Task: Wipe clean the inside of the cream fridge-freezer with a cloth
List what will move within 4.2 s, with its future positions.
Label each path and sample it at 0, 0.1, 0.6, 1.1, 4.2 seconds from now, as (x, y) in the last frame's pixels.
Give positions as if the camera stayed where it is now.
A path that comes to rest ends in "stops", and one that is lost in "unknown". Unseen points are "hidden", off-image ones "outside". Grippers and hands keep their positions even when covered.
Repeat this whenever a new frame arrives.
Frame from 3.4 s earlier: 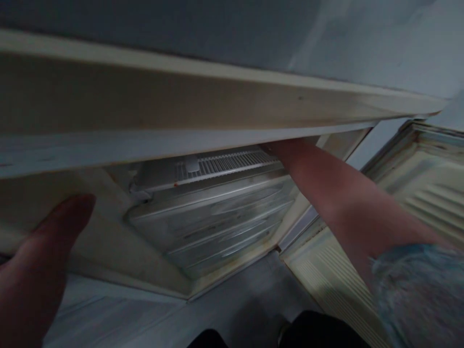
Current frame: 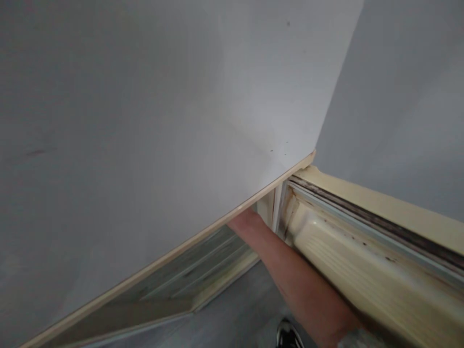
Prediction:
white plastic freezer drawer: (192, 263) (192, 263) (192, 263) (192, 263) (233, 275)

